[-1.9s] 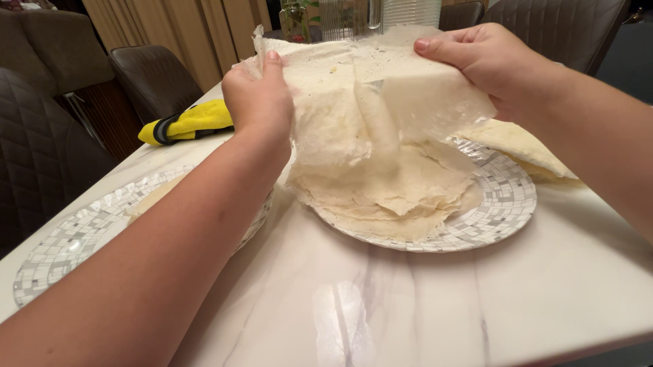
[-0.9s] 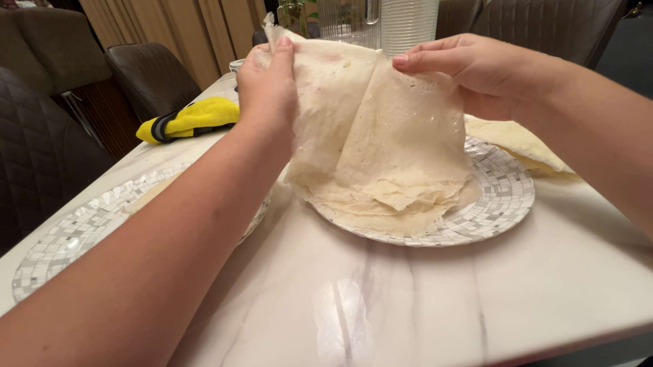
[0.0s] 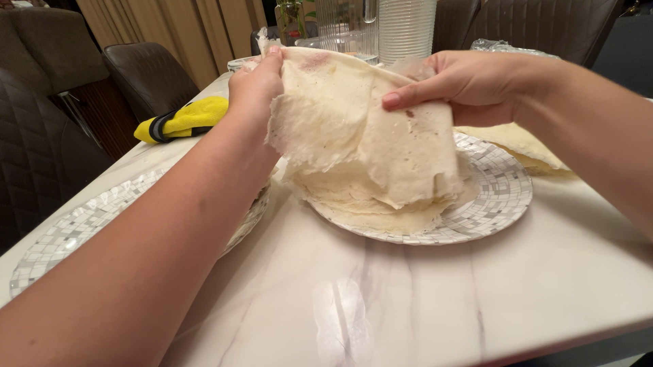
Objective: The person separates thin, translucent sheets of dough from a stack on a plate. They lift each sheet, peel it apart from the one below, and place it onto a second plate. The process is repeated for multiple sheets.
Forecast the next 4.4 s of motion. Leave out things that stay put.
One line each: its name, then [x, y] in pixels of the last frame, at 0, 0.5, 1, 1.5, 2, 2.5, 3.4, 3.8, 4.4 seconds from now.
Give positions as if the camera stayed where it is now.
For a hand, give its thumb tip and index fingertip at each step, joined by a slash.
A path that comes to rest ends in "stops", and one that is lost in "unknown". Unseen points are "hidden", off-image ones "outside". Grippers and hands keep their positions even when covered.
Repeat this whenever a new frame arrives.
thin translucent dough sheet: [410, 141] [450, 133] [433, 94] [385, 148] [381, 166] [381, 166] hidden hidden hidden
thin translucent dough sheet: [321, 110] [330, 107] [261, 95] [270, 98] [320, 71] [352, 72] [395, 170] [376, 169] [376, 169]
thin translucent dough sheet: hidden hidden hidden hidden hidden hidden hidden [540, 146] [529, 124]
thin translucent dough sheet: hidden hidden hidden hidden hidden hidden hidden [540, 146] [529, 124]
left hand: [275, 49]/[290, 62] [277, 58]/[298, 69] [223, 53]/[235, 62] [219, 43]/[229, 56] outside outside/[289, 8] [390, 152]/[362, 134] [392, 157]/[353, 136] [388, 158]/[350, 139]
right hand: [389, 100]/[389, 111] [423, 87]/[413, 99] [430, 37]/[418, 56] [389, 94]/[385, 110] [382, 38]/[375, 47] [394, 7]/[361, 22] [387, 139]/[378, 128] [492, 128]/[519, 112] [527, 91]/[565, 81]

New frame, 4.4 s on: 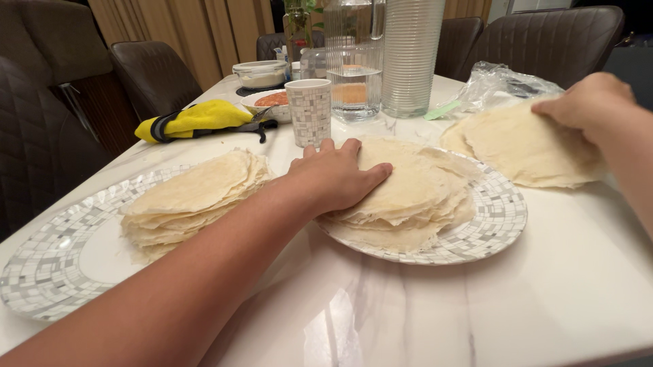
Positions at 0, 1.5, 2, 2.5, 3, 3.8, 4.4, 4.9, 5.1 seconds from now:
thin translucent dough sheet: [531, 143] [403, 71] [380, 77] [389, 91] [374, 115] [383, 109] [362, 90] [376, 68] [369, 63]
thin translucent dough sheet: [531, 143] [403, 71] [380, 77] [389, 91] [371, 115] [380, 109] [360, 90] [374, 68] [366, 63]
left hand: [391, 170]/[354, 147] [346, 68]/[336, 45] [302, 31]/[321, 33] [340, 45]/[343, 53] [355, 56]/[367, 66] [370, 53]/[385, 63] [340, 40]/[342, 41] [386, 73]/[374, 41] [391, 67]/[376, 49]
right hand: [530, 110]/[568, 102] [451, 31]/[436, 31] [442, 27]/[425, 32] [430, 55]/[428, 59] [386, 53]/[368, 82] [393, 55]/[382, 66] [394, 56]/[383, 58] [419, 16]/[389, 34] [400, 35]/[393, 38]

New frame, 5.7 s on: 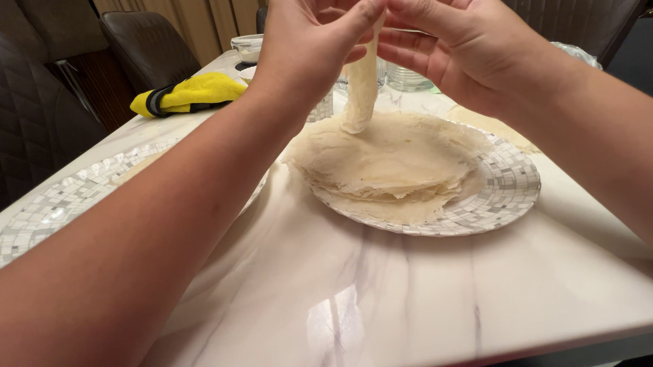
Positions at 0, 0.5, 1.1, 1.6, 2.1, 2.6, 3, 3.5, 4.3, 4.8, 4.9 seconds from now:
thin translucent dough sheet: [363, 71] [369, 68] [370, 68] [354, 71] [358, 51] [370, 72] [364, 69] [370, 80] [358, 93] stops
thin translucent dough sheet: [361, 71] [367, 68] [368, 68] [352, 71] [356, 51] [368, 72] [362, 69] [367, 80] [356, 93] stops
left hand: outside/[377, 7] [368, 3]/[375, 11] [374, 6]/[382, 13] outside outside [370, 36]/[368, 32] [362, 37]/[363, 25] [381, 37]/[361, 36] [358, 56]/[340, 55] [351, 65]/[337, 74] [350, 64]/[334, 75]
right hand: outside/[379, 2] [391, 3]/[383, 6] outside/[386, 4] [363, 57]/[354, 21] [355, 52]/[369, 46] [413, 13]/[400, 20] [384, 28]/[374, 23] [383, 31]/[377, 36] [374, 51]/[371, 59] [377, 68]/[372, 79] [379, 69]/[374, 81]

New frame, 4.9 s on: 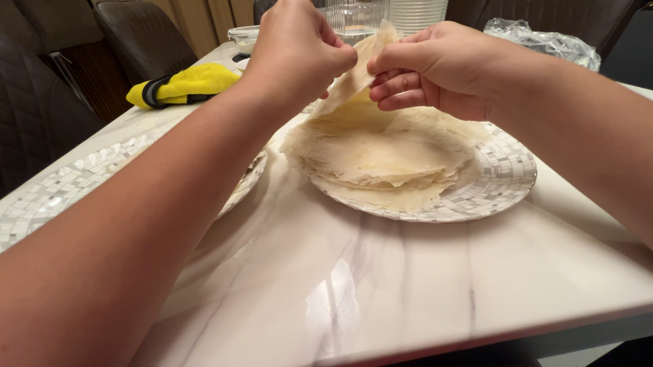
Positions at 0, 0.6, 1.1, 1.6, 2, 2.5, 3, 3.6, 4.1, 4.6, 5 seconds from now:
thin translucent dough sheet: [356, 82] [376, 68] [350, 71] [368, 51] [376, 71] [369, 82] [371, 70] [376, 85] [375, 94] [377, 104] [381, 99]
thin translucent dough sheet: [354, 82] [374, 68] [348, 71] [365, 51] [373, 71] [367, 82] [369, 70] [373, 85] [371, 94] [372, 104] [376, 99]
left hand: [348, 52]/[332, 63] [373, 12]/[353, 56] [344, 25]/[342, 33] outside [366, 27]/[360, 30] [359, 37]/[346, 45] [364, 29]/[362, 42] [384, 24]/[365, 37] [362, 35]/[361, 32] [360, 23]/[355, 39] [369, 53]/[354, 59]
right hand: [377, 57]/[372, 70] [396, 16]/[393, 22] outside/[394, 8] outside [374, 28]/[382, 31] [360, 56]/[376, 65] [368, 33]/[375, 21] [385, 13]/[386, 13] [383, 15]/[381, 29] [366, 48]/[373, 57] [371, 58]/[374, 65]

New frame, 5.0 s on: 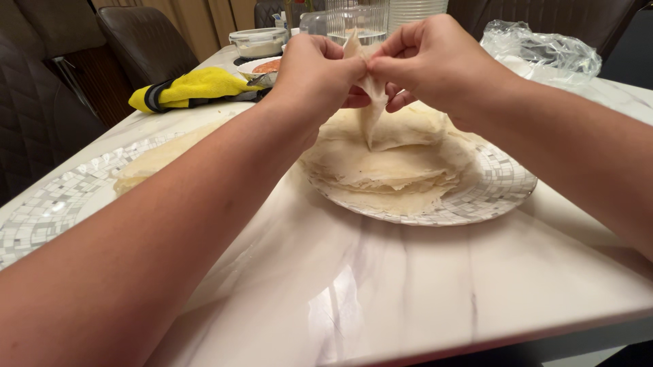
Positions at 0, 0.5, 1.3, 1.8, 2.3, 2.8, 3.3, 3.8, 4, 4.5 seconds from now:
thin translucent dough sheet: [380, 104] [393, 107] [405, 105] [397, 115] [405, 103] [398, 100] [398, 93] [404, 88] [401, 60] [416, 111]
thin translucent dough sheet: [374, 104] [385, 104] [398, 102] [389, 113] [377, 88] [369, 94] [367, 88] [367, 88] [358, 62] [377, 108]
left hand: [368, 58]/[353, 64] [370, 58]/[341, 60] [375, 45]/[365, 60] [371, 54]/[359, 73] [357, 64]/[341, 71] [361, 60]/[353, 69] [358, 47]/[366, 45] [349, 53]/[341, 56] [338, 51]/[345, 60] [372, 44]/[359, 69]
right hand: [370, 64]/[373, 71] [378, 59]/[381, 66] [376, 47]/[380, 48] [377, 75]/[376, 64] [388, 70]/[395, 71] [372, 62]/[379, 67] [382, 45]/[390, 62] [381, 47]/[385, 55] [402, 28]/[397, 45] [380, 44]/[395, 53]

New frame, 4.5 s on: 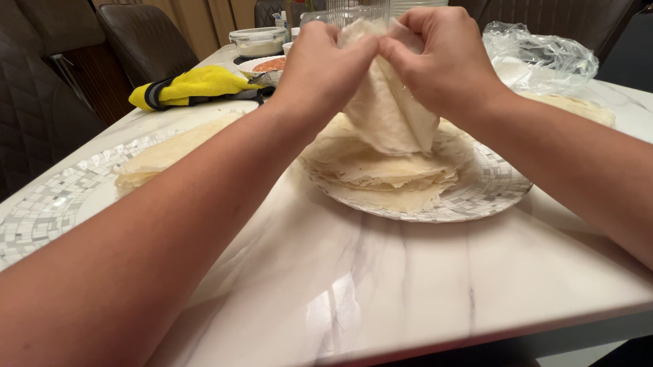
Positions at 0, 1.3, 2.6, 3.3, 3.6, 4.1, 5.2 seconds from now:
thin translucent dough sheet: [416, 110] [405, 95] [411, 43] [421, 44] [425, 52] [488, 66] [378, 141]
thin translucent dough sheet: [377, 107] [351, 100] [339, 56] [328, 68] [316, 61] [242, 62] [303, 17]
left hand: [372, 43]/[360, 68] [358, 13]/[346, 29] outside/[309, 17] [294, 32]/[296, 49] [287, 27]/[291, 44] [222, 15]/[222, 25] outside
right hand: [381, 43]/[395, 52] [378, 19]/[370, 34] outside/[410, 3] [439, 17]/[426, 33] [446, 15]/[432, 29] [489, 4]/[482, 18] [390, 9]/[364, 63]

